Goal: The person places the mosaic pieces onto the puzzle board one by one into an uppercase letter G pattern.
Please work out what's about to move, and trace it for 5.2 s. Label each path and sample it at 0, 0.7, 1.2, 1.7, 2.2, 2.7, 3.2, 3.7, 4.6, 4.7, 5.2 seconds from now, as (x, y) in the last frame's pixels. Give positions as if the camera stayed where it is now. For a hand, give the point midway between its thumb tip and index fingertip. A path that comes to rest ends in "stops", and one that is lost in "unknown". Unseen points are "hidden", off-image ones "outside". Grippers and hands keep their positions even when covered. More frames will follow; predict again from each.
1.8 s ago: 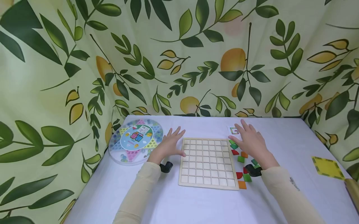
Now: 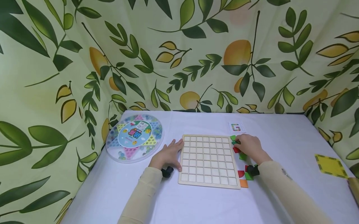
dark green quarter-circle tile: (236, 142) (228, 136) (199, 140) (193, 143) stops
light green square tile: (233, 138) (233, 138) (233, 138) (233, 138) (233, 138) (233, 137) (234, 137) (234, 135) (200, 144) stops
right hand: (237, 146) (231, 140) (201, 141) (194, 144) (195, 144) (221, 137) (236, 140) (236, 138) (201, 145) stops

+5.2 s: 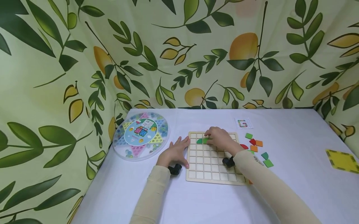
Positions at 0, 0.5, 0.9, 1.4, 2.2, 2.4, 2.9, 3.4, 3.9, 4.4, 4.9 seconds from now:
orange square tile: (259, 143) (259, 143) (259, 142) (259, 140) (221, 135) (215, 138) (212, 141) stops
right hand: (208, 140) (242, 136) (262, 144) (260, 143) (222, 138) (216, 140) (212, 143) (228, 137) (262, 144) (269, 154) (266, 158)

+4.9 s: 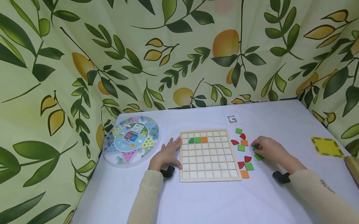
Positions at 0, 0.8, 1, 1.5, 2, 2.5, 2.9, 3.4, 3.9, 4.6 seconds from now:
dark green quarter-circle tile: (256, 148) (218, 139) (212, 138) stops
light green square tile: (239, 131) (239, 131) (239, 131) (239, 131) (239, 131) (238, 131) (238, 130) (225, 129) (193, 144) (190, 146)
right hand: (256, 151) (218, 141) (212, 141) (210, 140) (232, 135) (240, 135) (240, 133) (226, 132) (193, 146) (193, 145)

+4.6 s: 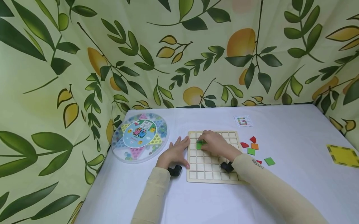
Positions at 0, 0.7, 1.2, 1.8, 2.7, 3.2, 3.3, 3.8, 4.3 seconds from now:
orange square tile: (255, 146) (255, 145) (255, 146) (225, 144) (200, 153) stops
right hand: (202, 146) (255, 148) (257, 149) (226, 147) (200, 155) (224, 146) (231, 146) (252, 152) (250, 152)

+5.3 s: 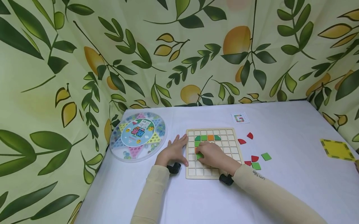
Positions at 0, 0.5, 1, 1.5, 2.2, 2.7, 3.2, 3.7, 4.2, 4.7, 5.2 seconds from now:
red quarter-circle tile: (255, 159) (255, 159) (255, 158) (255, 158) (241, 152) (204, 161) (199, 163) stops
light green square tile: (266, 156) (266, 156) (266, 156) (266, 156) (266, 156) (266, 156) (266, 156) (266, 156) (266, 156) (266, 155) (241, 150)
right hand: (199, 158) (204, 154) (242, 152) (257, 161) (245, 157) (207, 164) (203, 166) (211, 159) (262, 155) (268, 159) (243, 153)

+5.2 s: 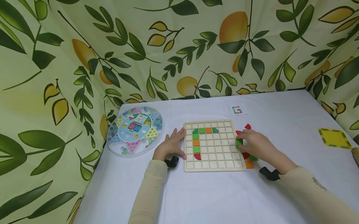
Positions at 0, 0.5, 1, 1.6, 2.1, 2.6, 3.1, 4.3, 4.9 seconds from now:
light green square tile: (239, 142) (210, 153) (204, 157) stops
orange square tile: (249, 164) (249, 164) (249, 164) (250, 164) (250, 164) (248, 161) (221, 155) (213, 156) (213, 156)
right hand: (241, 145) (211, 155) (204, 159) (224, 155) (251, 168) (249, 164) (223, 158) (235, 149) (249, 157)

